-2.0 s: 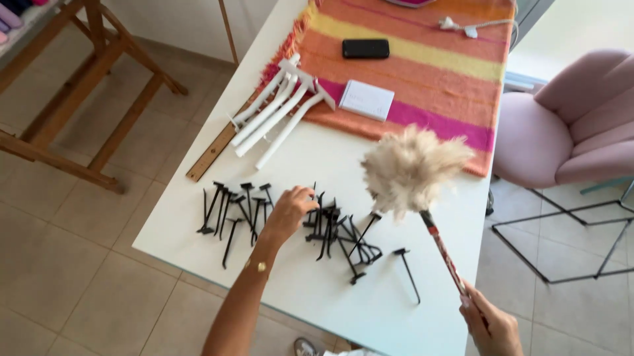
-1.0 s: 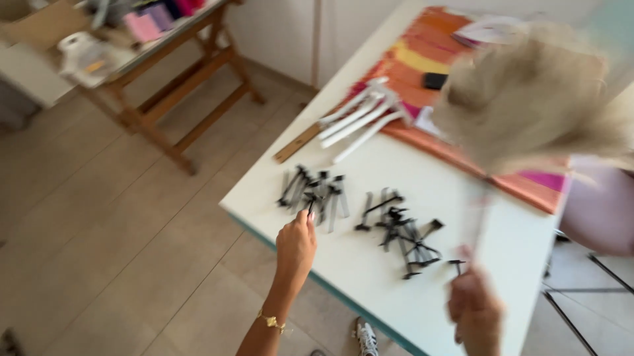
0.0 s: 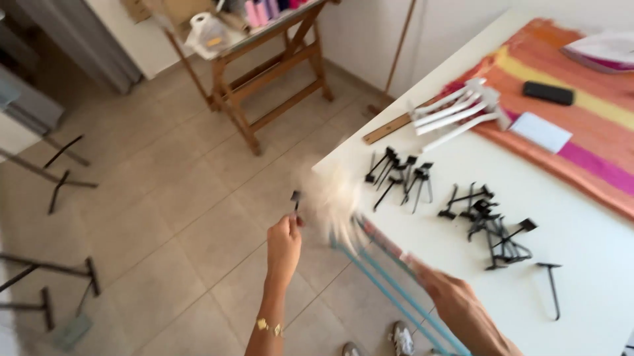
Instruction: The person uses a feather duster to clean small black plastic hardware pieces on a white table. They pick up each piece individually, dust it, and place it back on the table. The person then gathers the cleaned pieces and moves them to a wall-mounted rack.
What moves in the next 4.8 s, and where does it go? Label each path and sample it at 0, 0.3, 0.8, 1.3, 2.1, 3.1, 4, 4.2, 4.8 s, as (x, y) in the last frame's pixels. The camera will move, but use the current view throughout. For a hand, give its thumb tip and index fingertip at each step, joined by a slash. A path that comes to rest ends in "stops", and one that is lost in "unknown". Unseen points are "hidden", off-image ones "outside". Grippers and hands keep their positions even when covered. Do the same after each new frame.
feather duster: (342, 208) (385, 229) (552, 229) (573, 228) (327, 187) (281, 197) (551, 222) (581, 227) (566, 178)
black display hook: (296, 206) (333, 186) (385, 168) hidden hidden hidden hidden hidden hidden
black display hook: (452, 201) (452, 201) (452, 201) (445, 214) (301, 201) (255, 222) (399, 179) hidden hidden
black display hook: (471, 198) (471, 198) (471, 198) (471, 198) (471, 198) (471, 198) (471, 198) (470, 195) (453, 179)
left hand: (295, 212)/(303, 230) (333, 198)/(336, 205) (393, 180)/(392, 172) (428, 198)/(438, 206) (303, 208)/(312, 220) (259, 245)/(253, 252) (396, 194)/(391, 185) (450, 202)/(461, 204) (439, 187)/(432, 186)
right hand: (422, 284)/(410, 266) (453, 307)/(446, 290) (581, 345)/(579, 327) (607, 345)/(603, 325) (417, 271)/(407, 251) (372, 271)/(362, 249) (569, 346)/(574, 325) (596, 350)/(601, 329) (580, 308)/(580, 288)

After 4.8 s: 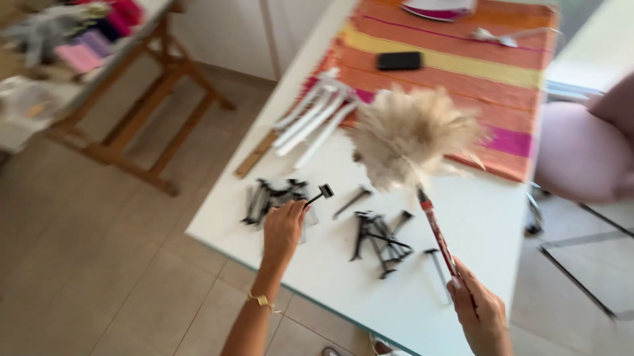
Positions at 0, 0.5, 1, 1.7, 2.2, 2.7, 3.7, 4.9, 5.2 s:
feather duster: (416, 158) (272, 157) (104, 309) outside (244, 273) (460, 186) (236, 257) (454, 193) (444, 128)
black display hook: (316, 198) (131, 300) outside outside (192, 262) (293, 209) hidden hidden hidden
black display hook: (351, 203) (351, 203) (351, 203) (351, 203) (351, 203) (351, 203) (168, 261) (304, 239) (304, 239)
pair of black display hooks: (359, 235) (359, 235) (359, 235) (359, 235) (359, 235) (359, 235) (359, 235) (350, 224) (309, 224)
left hand: (309, 208)/(303, 209) (134, 321)/(133, 319) outside outside (203, 276)/(214, 286) (317, 216)/(313, 208) (176, 273)/(198, 280) (346, 242)/(346, 239) (308, 242)/(308, 246)
right hand: (457, 286)/(455, 263) (343, 292)/(332, 271) outside/(212, 352) outside/(234, 350) (331, 322)/(313, 302) (493, 304)/(494, 276) (332, 304)/(317, 277) (491, 315)/(487, 290) (457, 284)/(451, 262)

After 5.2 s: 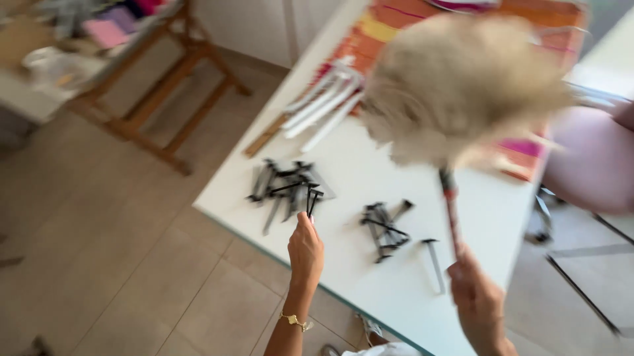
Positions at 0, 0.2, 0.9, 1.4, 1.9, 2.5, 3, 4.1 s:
feather duster: (451, 119) (293, 223) (140, 348) outside (117, 346) (92, 276) (96, 233) (342, 240)
pair of black display hooks: (311, 203) (233, 222) outside hidden hidden outside outside (284, 235)
left hand: (310, 222)/(310, 226) (246, 239)/(250, 244) outside outside outside outside outside (277, 255)/(276, 255)
right hand: (450, 271)/(447, 251) (389, 285)/(374, 263) outside/(247, 341) (274, 346)/(232, 349) (272, 336)/(234, 333) (245, 335)/(207, 320) (247, 301)/(224, 286) (418, 355)/(415, 331)

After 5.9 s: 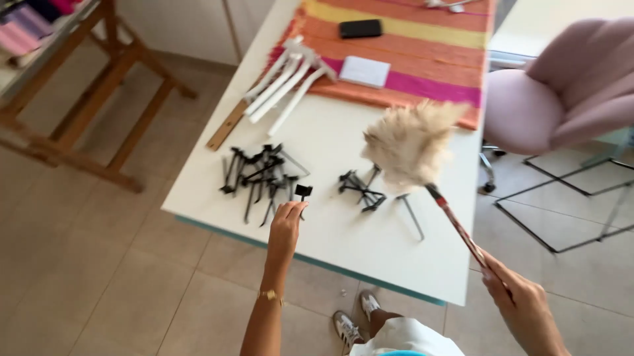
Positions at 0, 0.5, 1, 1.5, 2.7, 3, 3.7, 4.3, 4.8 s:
feather duster: (418, 163) (482, 163) (422, 144) (403, 93) outside (228, 281) (421, 148) (402, 110) (335, 218)
black display hook: (302, 201) (288, 196) (288, 196) (288, 196) (288, 196) hidden hidden hidden hidden
black display hook: hidden (349, 190) (330, 189) (337, 229) outside outside (292, 212) (285, 213) (285, 213)
black display hook: hidden hidden hidden (358, 185) (358, 185) (358, 185) (358, 185) (340, 178) (268, 257)
left hand: (295, 213)/(305, 201) (332, 204)/(331, 199) (339, 186)/(339, 200) (326, 220)/(339, 225) outside outside (295, 211)/(291, 208) (333, 186)/(335, 189) (278, 270)/(277, 271)
right hand: (485, 278)/(480, 253) (545, 267)/(537, 248) (523, 212)/(509, 196) (496, 195)/(484, 175) (380, 352)/(354, 340) (384, 333)/(363, 325) (511, 234)/(494, 216) (490, 170)/(474, 156) unknown

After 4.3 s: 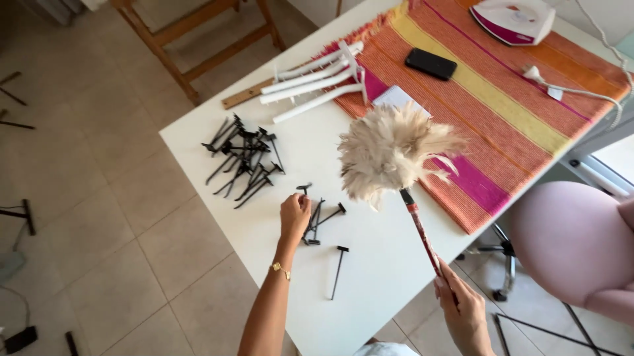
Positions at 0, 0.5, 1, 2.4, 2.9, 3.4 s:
feather duster: (396, 168) (264, 228) (126, 291) (418, 158) (376, 183) (456, 260)
black display hook: (304, 196) (188, 224) outside (261, 209) stops
black display hook: (311, 222) (311, 222) (311, 222) (314, 218) (306, 222) (288, 229)
left hand: (306, 198)/(308, 202) (206, 239)/(208, 238) outside (318, 217)/(304, 217) (310, 224)/(306, 222) (291, 219)/(288, 218)

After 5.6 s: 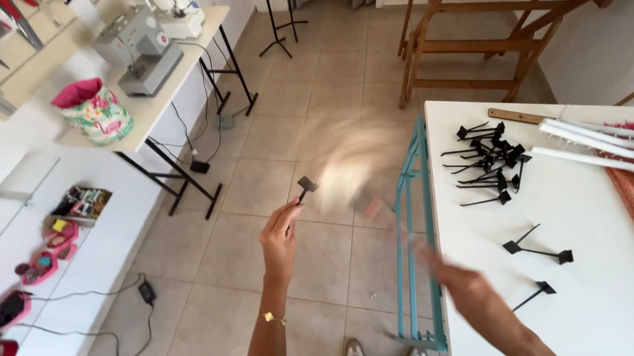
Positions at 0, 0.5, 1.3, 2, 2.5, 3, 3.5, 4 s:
feather duster: (347, 178) (356, 165) (334, 182) (302, 137) (255, 208) (536, 157) outside (431, 309)
black display hook: (301, 197) (296, 204) (279, 213) (328, 225) (275, 193) (415, 207) (467, 206) (519, 200)
left hand: (299, 221)/(301, 209) (300, 218)/(294, 209) (285, 211)/(281, 209) (334, 229)/(334, 219) (288, 214)/(296, 221) (407, 220)/(403, 239) (470, 225)/(474, 218) (461, 192)/(471, 184)
right hand: (434, 278)/(418, 239) (427, 285)/(420, 249) (413, 297)/(405, 268) (350, 243)/(351, 242) (385, 260)/(379, 257) (533, 291)/(526, 276) outside outside

